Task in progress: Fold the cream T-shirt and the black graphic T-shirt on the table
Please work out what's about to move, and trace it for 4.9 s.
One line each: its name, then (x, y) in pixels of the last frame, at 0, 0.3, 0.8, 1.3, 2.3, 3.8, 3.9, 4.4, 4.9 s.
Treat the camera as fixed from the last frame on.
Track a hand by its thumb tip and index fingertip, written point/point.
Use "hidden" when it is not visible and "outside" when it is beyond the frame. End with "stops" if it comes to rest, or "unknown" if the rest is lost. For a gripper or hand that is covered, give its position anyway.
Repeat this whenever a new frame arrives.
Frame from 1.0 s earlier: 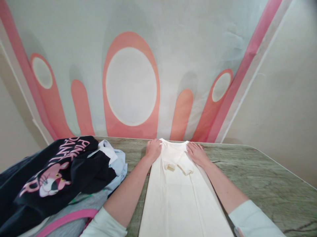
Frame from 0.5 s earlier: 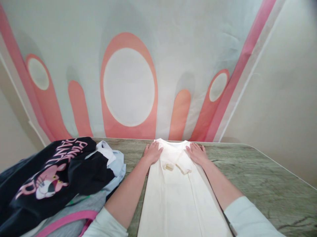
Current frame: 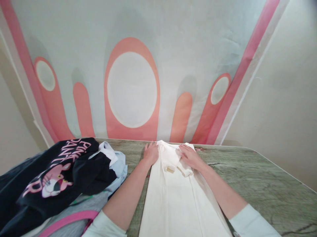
cream T-shirt with purple print: (177, 192) (178, 192) (178, 193) (178, 193) (181, 205) (182, 215) (182, 216) (184, 216) (182, 213)
left hand: (159, 150)/(161, 146) (163, 152)/(164, 148) (167, 155)/(168, 149) (169, 156)/(171, 151) (162, 165)/(159, 153) (177, 207)/(180, 189) (176, 210)/(179, 190) (171, 199)/(173, 180) (170, 181)/(171, 169)
right hand: (182, 153)/(179, 147) (181, 156)/(178, 150) (176, 160)/(172, 153) (182, 154)/(184, 148) (196, 181)/(194, 169) outside/(180, 208) outside/(184, 225) (195, 189)/(193, 171) unknown

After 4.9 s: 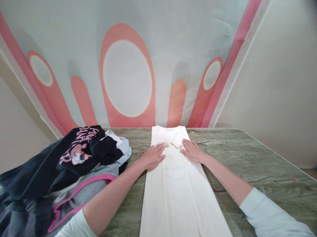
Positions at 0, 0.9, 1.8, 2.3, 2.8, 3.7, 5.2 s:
cream T-shirt with purple print: (175, 176) (173, 176) (173, 166) (175, 170) (175, 170) (173, 171) (173, 150)
left hand: (165, 156)/(166, 147) (155, 165)/(154, 152) (154, 137)/(154, 135) (160, 173)/(162, 162) (163, 186)/(166, 167) (141, 197)/(158, 191) (159, 135)/(161, 138)

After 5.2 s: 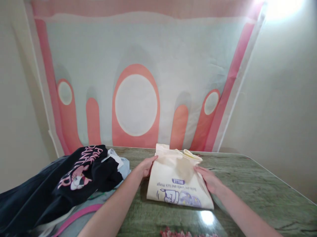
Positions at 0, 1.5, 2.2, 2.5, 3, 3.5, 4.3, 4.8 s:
cream T-shirt with purple print: (177, 178) (177, 178) (177, 178) (178, 178) (176, 175) (175, 175) (165, 179) (165, 179)
left hand: (163, 159)/(165, 162) (158, 160)/(159, 155) (160, 155)/(161, 151) (161, 157)/(163, 152) (204, 205)/(200, 182) (197, 203)/(199, 191) (190, 191)/(187, 182) (193, 197)/(192, 181)
right hand: (195, 170)/(191, 171) (192, 161)/(189, 155) (192, 158)/(190, 154) (194, 159)/(195, 155) (193, 159)/(192, 155) (196, 160)/(193, 153) (193, 159)/(192, 162) (190, 167)/(191, 165)

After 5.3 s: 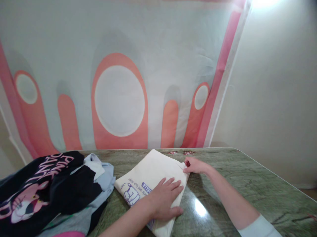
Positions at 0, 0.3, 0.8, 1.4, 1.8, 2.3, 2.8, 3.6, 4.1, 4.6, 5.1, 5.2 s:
cream T-shirt with purple print: (156, 184) (160, 183) (165, 179) (164, 180) (165, 181) (166, 185) (166, 184) (167, 181) (167, 181) (165, 180) (164, 177) (164, 177)
left hand: (184, 214)/(186, 188) (176, 195)/(176, 180) (149, 172)/(147, 164) (139, 188)/(133, 180) (136, 191)/(130, 188) (145, 166)/(139, 171) (150, 157)/(147, 158) (149, 153)/(149, 153) (155, 160)/(153, 151) (187, 187)/(183, 172) (180, 176)/(179, 166) (178, 177)/(178, 166)
right hand: (186, 171)/(186, 167) (187, 166)/(186, 164) (188, 160)/(189, 156) (187, 160)/(189, 160) (185, 161)/(185, 158) (185, 159)/(184, 155) (186, 159)/(184, 155) (186, 156)/(185, 154) (187, 157)/(187, 154) (178, 163)/(176, 156) (177, 163)/(176, 155) (173, 170)/(171, 160)

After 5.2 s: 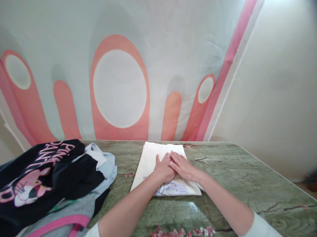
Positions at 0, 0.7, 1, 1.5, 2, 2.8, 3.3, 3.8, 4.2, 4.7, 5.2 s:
left hand: (178, 168)/(179, 157) (180, 174)/(180, 164) (175, 178)/(174, 167) (157, 168)/(153, 159) (143, 160)/(142, 153) (142, 162)/(143, 158) (141, 161)/(143, 157) (153, 158)/(152, 149) (145, 148)/(143, 144) (147, 143)/(147, 144) (144, 144)/(146, 144)
right hand: (173, 161)/(171, 152) (183, 172)/(179, 161) (186, 173)/(182, 162) (185, 172)/(182, 162) (187, 168)/(185, 159) (186, 169)/(183, 163) (176, 184)/(171, 172) (174, 198)/(167, 177) unknown

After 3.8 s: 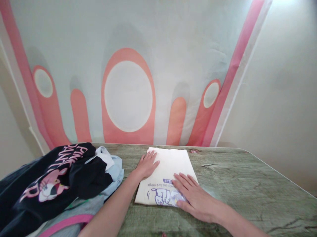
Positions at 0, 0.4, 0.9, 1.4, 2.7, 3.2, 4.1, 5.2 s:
cream T-shirt with purple print: (168, 175) (169, 174) (169, 174) (168, 175) (170, 172) (170, 171) (171, 169) (171, 163)
left hand: (159, 161)/(158, 153) (151, 152)/(149, 148) (153, 146)/(153, 147) (150, 148)/(152, 147) (175, 174)/(171, 163) (175, 185)/(175, 171) (153, 185)/(162, 176) (191, 180)/(191, 170)

